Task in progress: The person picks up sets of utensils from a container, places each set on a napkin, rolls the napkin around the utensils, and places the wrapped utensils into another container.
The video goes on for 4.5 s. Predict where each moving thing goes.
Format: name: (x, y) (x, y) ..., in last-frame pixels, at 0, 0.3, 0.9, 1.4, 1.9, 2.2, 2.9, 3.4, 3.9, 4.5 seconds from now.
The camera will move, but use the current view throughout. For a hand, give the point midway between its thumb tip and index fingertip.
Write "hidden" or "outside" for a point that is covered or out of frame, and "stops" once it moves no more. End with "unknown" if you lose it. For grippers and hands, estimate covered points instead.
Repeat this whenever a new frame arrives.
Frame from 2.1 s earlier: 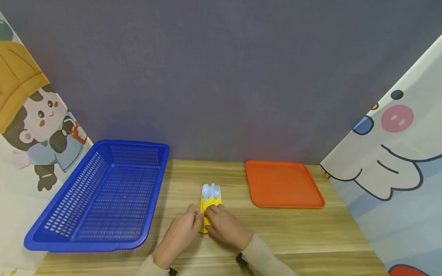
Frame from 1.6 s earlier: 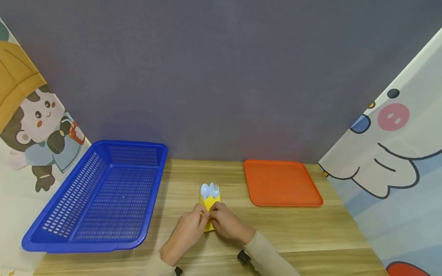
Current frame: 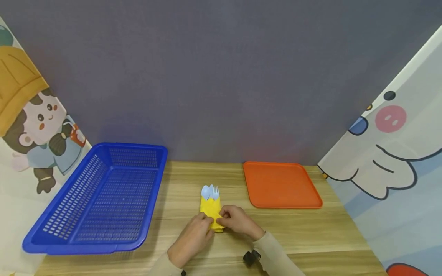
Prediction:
left hand: (215, 230) (215, 228) (216, 226) (208, 223) (208, 214) (210, 210) (219, 221) (218, 220) (214, 214) (215, 217)

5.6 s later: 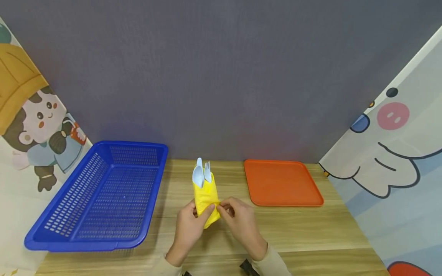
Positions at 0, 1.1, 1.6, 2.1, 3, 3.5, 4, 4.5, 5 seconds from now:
yellow napkin bundle with light blue plastic utensils: (205, 195) (210, 197) (214, 195) (213, 197) (205, 184) (147, 164) (142, 178) (144, 186) (144, 187)
left hand: (214, 207) (216, 209) (218, 211) (217, 212) (207, 202) (148, 178) (139, 190) (141, 196) (142, 198)
right hand: (220, 209) (221, 218) (224, 217) (224, 219) (225, 210) (232, 212) (230, 214) stops

